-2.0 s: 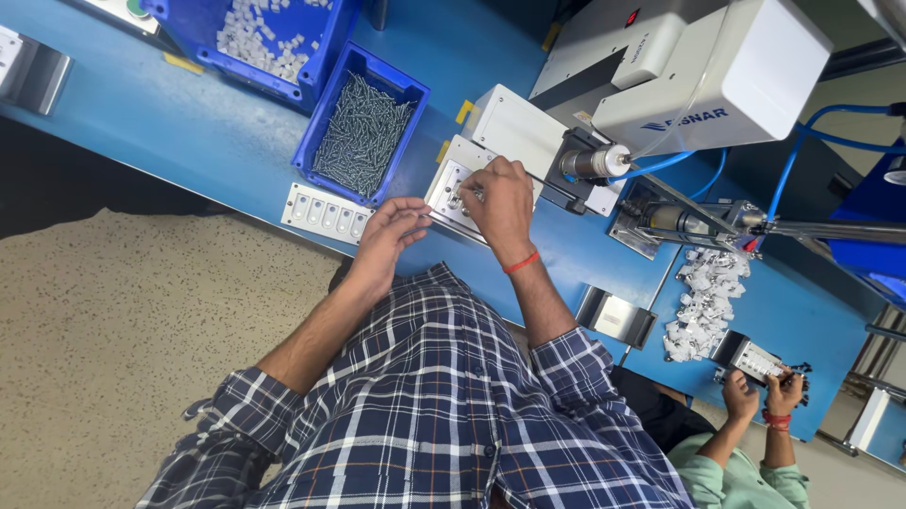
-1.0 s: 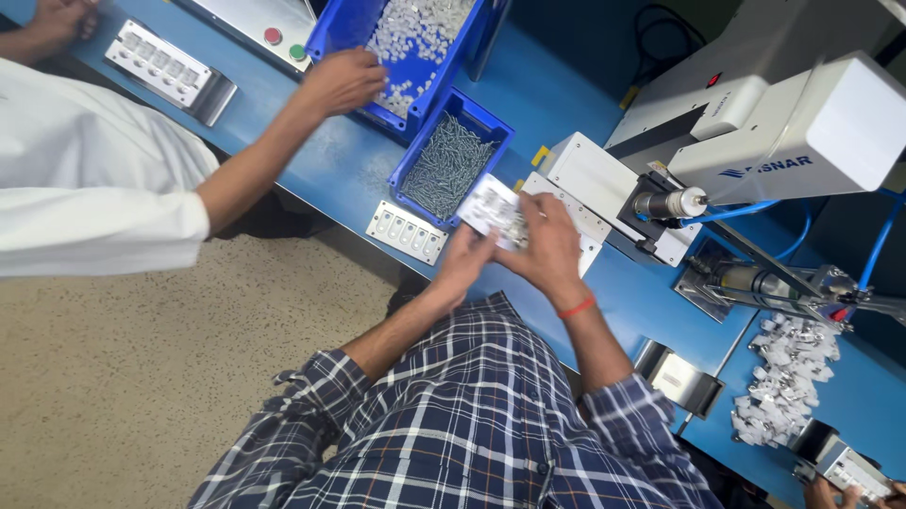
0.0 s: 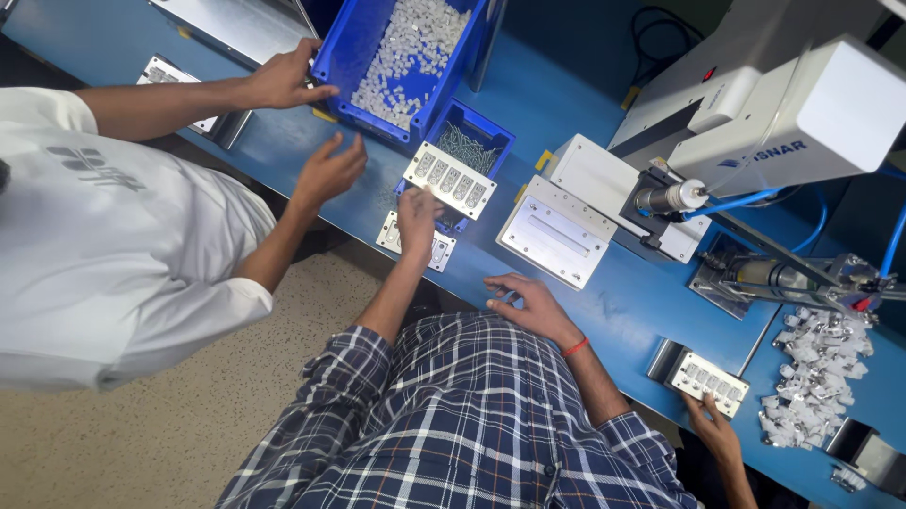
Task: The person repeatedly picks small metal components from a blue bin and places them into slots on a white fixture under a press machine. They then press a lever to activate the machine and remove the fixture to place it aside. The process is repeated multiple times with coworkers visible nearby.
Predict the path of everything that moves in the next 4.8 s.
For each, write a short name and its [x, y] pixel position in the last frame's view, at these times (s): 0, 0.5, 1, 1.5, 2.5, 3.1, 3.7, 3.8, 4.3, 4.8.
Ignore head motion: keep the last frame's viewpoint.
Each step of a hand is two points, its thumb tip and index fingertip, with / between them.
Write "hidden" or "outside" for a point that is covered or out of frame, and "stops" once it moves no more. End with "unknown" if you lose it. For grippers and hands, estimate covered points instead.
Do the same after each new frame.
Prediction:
white five-slot fixture: [450, 180] [460, 186] [460, 186] [460, 186] [460, 186] [460, 186] [460, 186] [460, 186] [497, 164] [514, 175]
white five-slot fixture: [416, 242] [443, 251] [593, 299] [715, 344] [722, 347] stops
white five-slot fixture: [709, 383] [709, 383] [709, 383] [709, 383] [570, 247] [579, 262] stops
left hand: [429, 179]/[430, 180] [429, 248]/[410, 225] [485, 290]/[492, 271] [463, 275]/[466, 264] [500, 284]/[506, 237] [496, 294]/[502, 238] [444, 261]/[438, 244] [442, 236]/[430, 217] [469, 173]/[466, 150] [465, 195]/[466, 172]
right hand: [489, 305]/[485, 282] [484, 303]/[490, 271] [570, 295]/[568, 281] [662, 382]/[691, 340] [532, 264]/[546, 211] [624, 248]/[651, 230] [717, 161]/[714, 146] [705, 207]/[724, 184] [564, 325]/[585, 300] [560, 323]/[586, 299]

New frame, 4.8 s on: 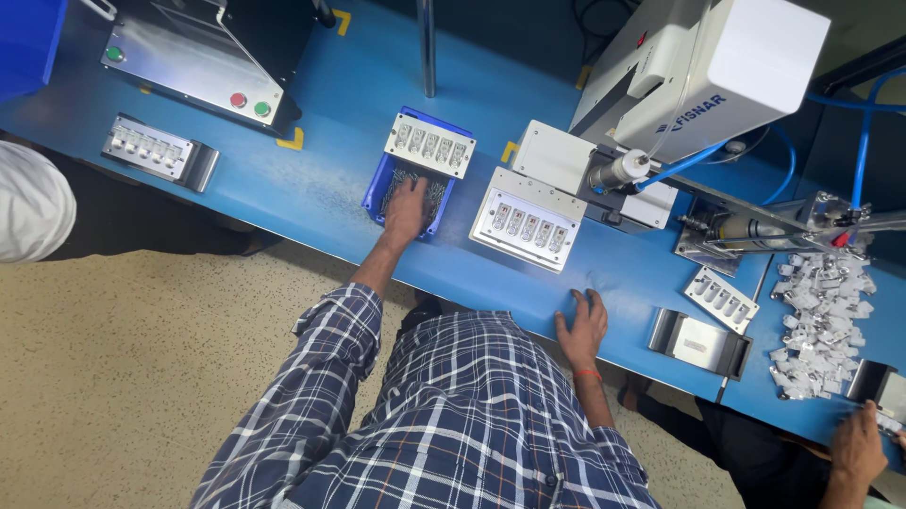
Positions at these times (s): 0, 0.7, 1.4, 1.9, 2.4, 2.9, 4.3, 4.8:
handful of small metal springs: hidden [414, 196] [415, 198] [423, 195] [420, 216] [494, 269] [549, 323] [572, 326]
left hand: [434, 196]/[430, 173] [416, 169]/[430, 164] [414, 173]/[424, 167] [427, 178]/[436, 172] [431, 193]/[436, 189] [496, 268]/[509, 268] [558, 318]/[562, 309] [582, 328]/[587, 326]
right hand: [552, 304]/[573, 275] [553, 305]/[575, 274] [554, 308]/[577, 277] [561, 313]/[584, 280] [567, 320]/[592, 289] [528, 317]/[530, 306] [612, 265]/[614, 261] [610, 330]/[608, 315]

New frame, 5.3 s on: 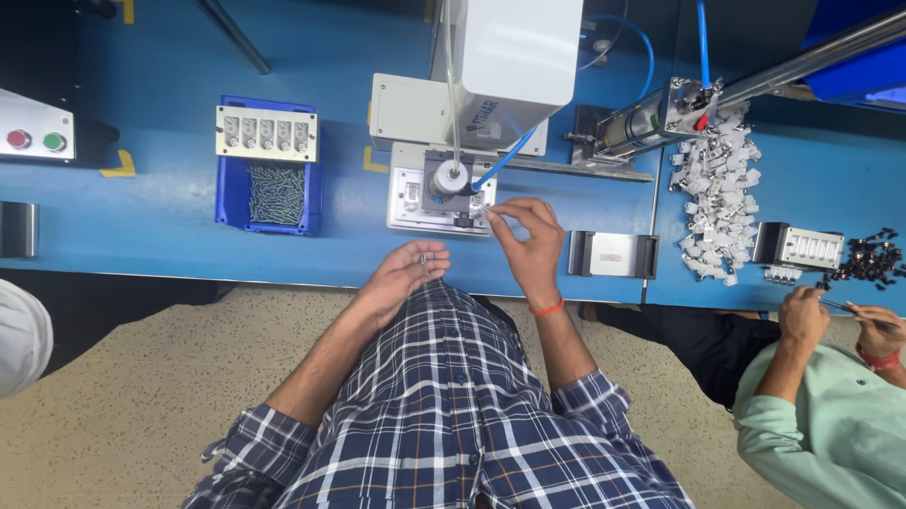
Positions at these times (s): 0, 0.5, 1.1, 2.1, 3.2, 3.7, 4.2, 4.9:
handful of small metal springs: [422, 260] [407, 262] [407, 249] [422, 244] [424, 249] [435, 244] [370, 236] [360, 237]
left hand: [432, 262]/[443, 247] [418, 266]/[420, 245] [415, 255]/[419, 230] [424, 243]/[435, 225] [435, 256]/[426, 237] [442, 251]/[442, 237] [384, 235]/[385, 222] [367, 235]/[372, 224]
right hand: [491, 219]/[493, 210] [477, 201]/[483, 197] [478, 200]/[483, 193] [434, 257]/[436, 243] [460, 241]/[466, 227] [444, 247]/[446, 236] [414, 195]/[413, 186] [410, 188]/[408, 179]

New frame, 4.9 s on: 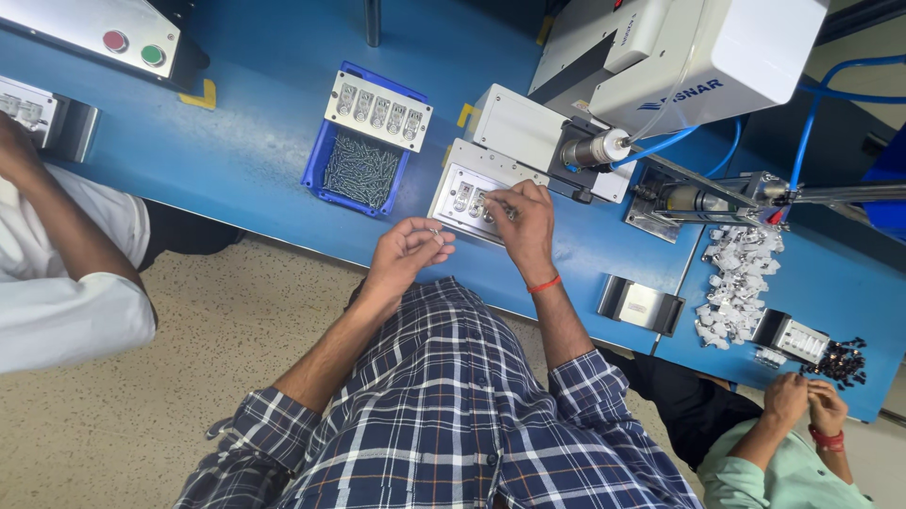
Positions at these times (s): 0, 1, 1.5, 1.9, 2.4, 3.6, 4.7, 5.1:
white five-slot fixture: [484, 205] [484, 205] [484, 205] [489, 203] [461, 206] [373, 148] stops
handful of small metal springs: [429, 238] [461, 244] hidden hidden hidden hidden hidden hidden
left hand: [437, 238]/[442, 228] [452, 243]/[461, 239] [444, 235]/[456, 232] [426, 223]/[435, 228] [451, 230]/[455, 236] [394, 170]/[379, 149] [359, 161]/[360, 157] [344, 175]/[356, 170]
right hand: [488, 204]/[489, 195] [469, 252]/[470, 243] [478, 199]/[480, 191] [470, 218]/[492, 180] [472, 241]/[477, 181] [473, 280]/[475, 256] [483, 283]/[498, 253] [485, 273]/[498, 250]

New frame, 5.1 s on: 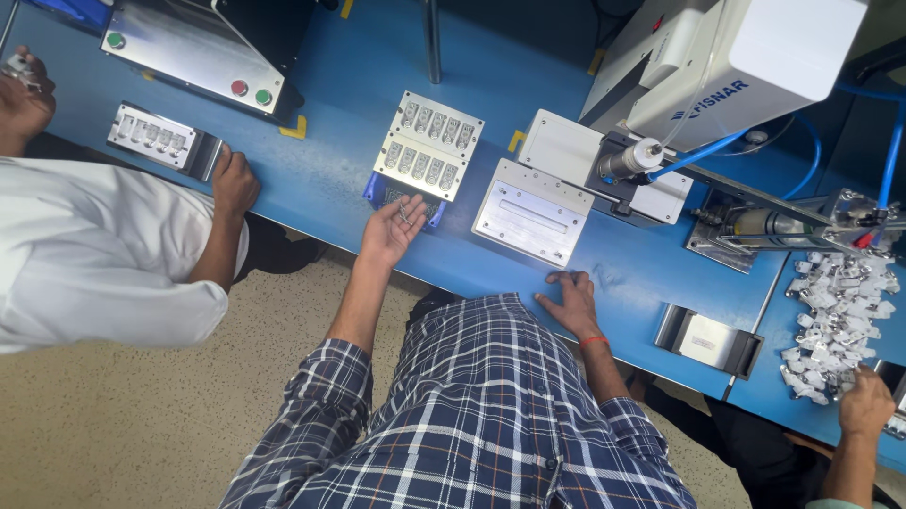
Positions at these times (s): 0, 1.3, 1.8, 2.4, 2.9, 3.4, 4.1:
white five-slot fixture: outside outside outside outside outside outside [712, 348]
handful of small metal springs: [403, 218] [509, 242] [513, 252] [524, 251] [532, 258] [533, 260] [483, 269]
left hand: [400, 193]/[412, 191] [497, 234]/[509, 229] [509, 234]/[522, 232] [518, 242]/[535, 233] [524, 248]/[536, 246] [522, 251]/[531, 248] [487, 265]/[491, 261]
right hand: [531, 294]/[546, 273] [502, 270]/[513, 253] [520, 264]/[528, 253] [538, 263]/[541, 250] [543, 264]/[548, 254] [546, 266]/[551, 259] [702, 370]/[713, 311]

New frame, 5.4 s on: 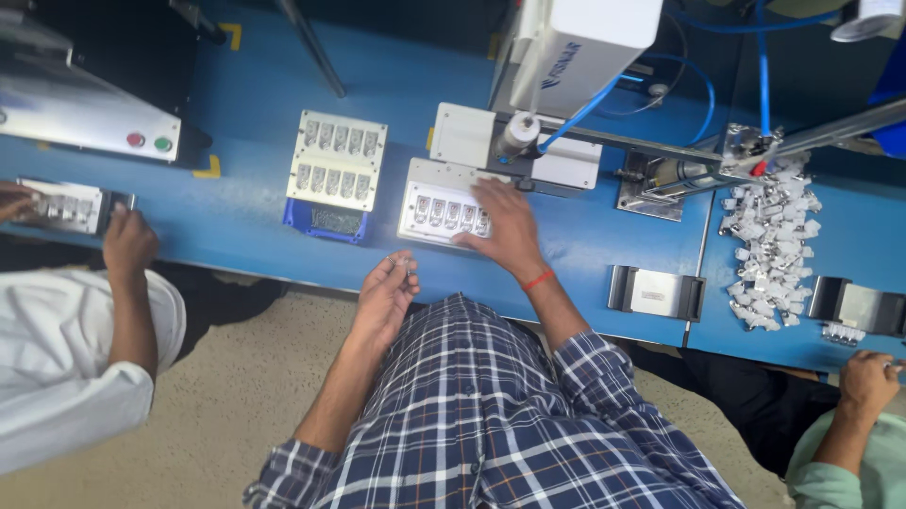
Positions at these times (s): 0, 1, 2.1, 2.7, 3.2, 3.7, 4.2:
handful of small metal springs: [405, 267] [410, 277] [447, 276] [459, 274] [456, 273] [456, 273] [466, 274]
left hand: [402, 261]/[409, 254] [411, 274]/[417, 265] [454, 272]/[465, 270] [465, 274]/[475, 273] [465, 274]/[476, 275] [466, 276]/[477, 278] [476, 277]/[487, 280]
right hand: [459, 239]/[476, 189] [531, 240]/[528, 239] [456, 283]/[456, 271] [473, 282]/[479, 277] [469, 286]/[476, 284] [469, 290]/[475, 284] [481, 294]/[485, 286]

